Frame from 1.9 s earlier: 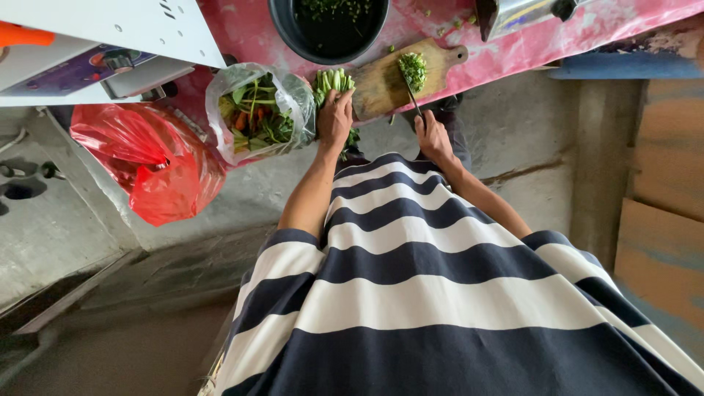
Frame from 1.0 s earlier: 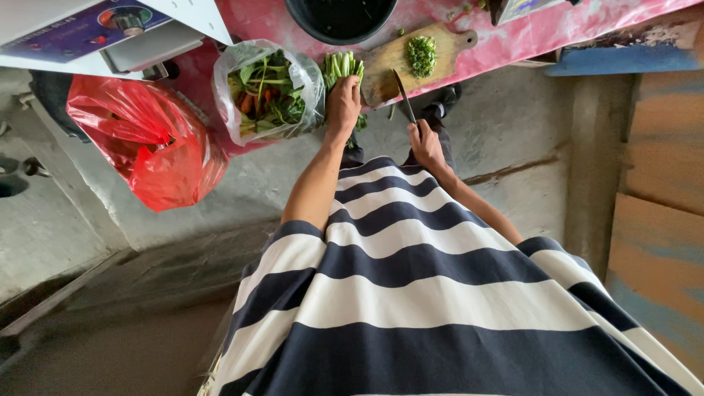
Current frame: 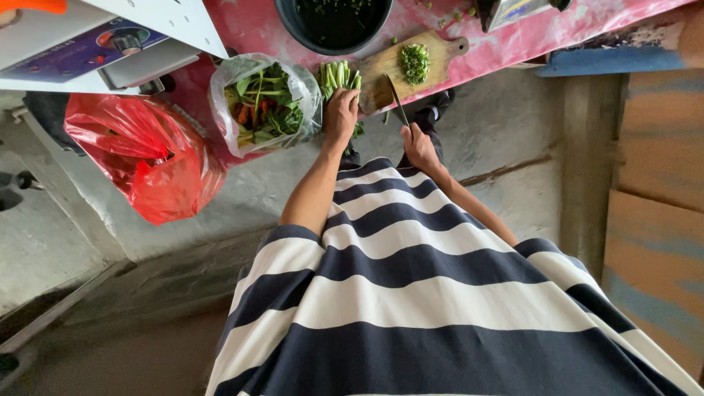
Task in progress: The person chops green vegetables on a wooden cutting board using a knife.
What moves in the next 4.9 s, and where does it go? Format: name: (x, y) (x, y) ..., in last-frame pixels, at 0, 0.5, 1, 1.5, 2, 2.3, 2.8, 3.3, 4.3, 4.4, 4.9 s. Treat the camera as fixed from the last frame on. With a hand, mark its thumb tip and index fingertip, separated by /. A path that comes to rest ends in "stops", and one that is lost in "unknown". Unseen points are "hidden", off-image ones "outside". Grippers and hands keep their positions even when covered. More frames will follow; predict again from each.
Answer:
small green stem piece: hidden (364, 94) (375, 95) (381, 89) (378, 89) stops
left hand: (356, 98)/(357, 91) (358, 102)/(360, 94) (367, 107)/(373, 98) (373, 101)/(379, 95) (369, 100)/(378, 92) (371, 101)/(379, 91) (369, 104)/(380, 97) (372, 105)/(381, 97) (368, 104)/(378, 96) (367, 106)/(378, 97) (363, 108)/(375, 97)
right hand: (405, 135)/(406, 133) (407, 130)/(404, 124) (403, 131)/(407, 126) (407, 134)/(411, 135) (403, 134)/(407, 134) (400, 134)/(404, 134) (401, 133)/(410, 136) (396, 124)/(406, 127) (395, 124)/(404, 126) (394, 120)/(404, 122) (396, 129)/(406, 132)

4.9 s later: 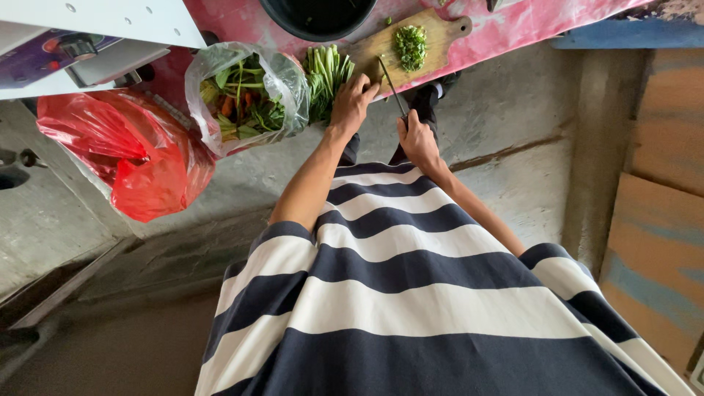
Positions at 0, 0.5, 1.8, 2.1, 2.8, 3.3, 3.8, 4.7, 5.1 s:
black-handled kitchen knife: (394, 90) (389, 84) (387, 80) (390, 91) (387, 81) (389, 91) (385, 79) (382, 68) (390, 86)
right hand: (398, 120)/(410, 123) (394, 113)/(407, 107) (393, 109)/(404, 110) (396, 122)/(407, 123) (393, 109)/(405, 112) (394, 121)/(405, 123) (392, 107)/(403, 107) (389, 97)/(400, 95) (397, 114)/(409, 116)

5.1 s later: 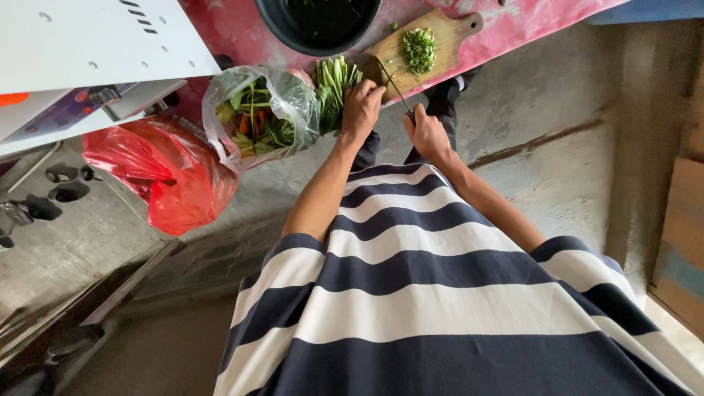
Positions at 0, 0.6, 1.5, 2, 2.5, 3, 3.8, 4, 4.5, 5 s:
right hand: (405, 116)/(418, 117) (402, 112)/(416, 114) (404, 116)/(418, 116) (403, 116)/(416, 117) (405, 126)/(419, 125) (400, 114)/(414, 114) (399, 112)/(413, 111) (400, 116)/(414, 117) (397, 108)/(409, 102) (402, 119)/(416, 120)

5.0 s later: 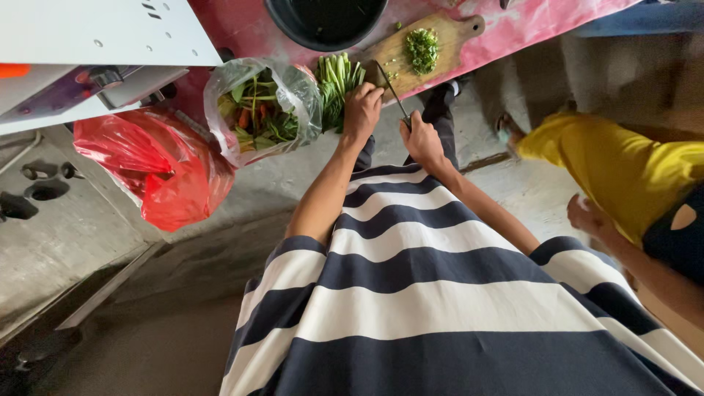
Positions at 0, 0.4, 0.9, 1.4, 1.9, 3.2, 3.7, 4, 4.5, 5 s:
black-handled kitchen knife: (393, 91) (384, 73) (391, 77) (393, 78) (390, 74) (392, 79) (393, 93) (388, 76) (394, 86) (394, 82)
right hand: (401, 123)/(414, 124) (392, 105)/(403, 102) (396, 109)/(408, 109) (399, 113)/(411, 111) (398, 105)/(407, 96) (398, 110)/(412, 110) (400, 125)/(413, 127) (395, 107)/(407, 102) (402, 116)/(417, 115) (405, 115)/(417, 113)

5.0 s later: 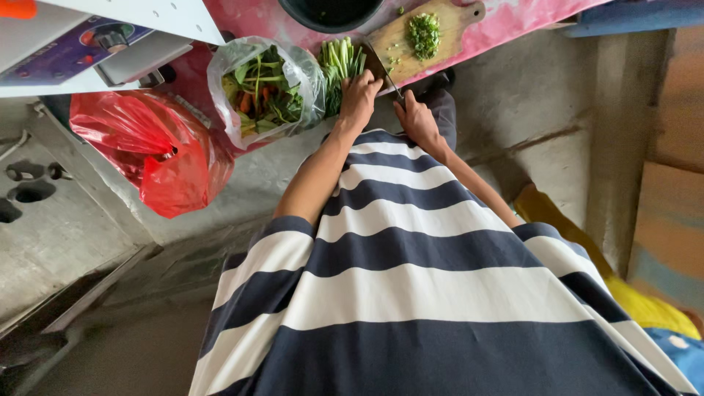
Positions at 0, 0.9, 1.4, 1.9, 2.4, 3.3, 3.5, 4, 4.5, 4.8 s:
black-handled kitchen knife: (385, 72) (401, 62) (396, 81) stops
right hand: (395, 104)/(407, 103) (410, 97)/(416, 87) (408, 112)/(412, 108) (405, 113)/(411, 108) (407, 115)/(413, 110) (409, 118)/(414, 112) (410, 119)/(415, 114) (406, 117)/(413, 116) (404, 111)/(413, 110) (406, 117)/(414, 116)

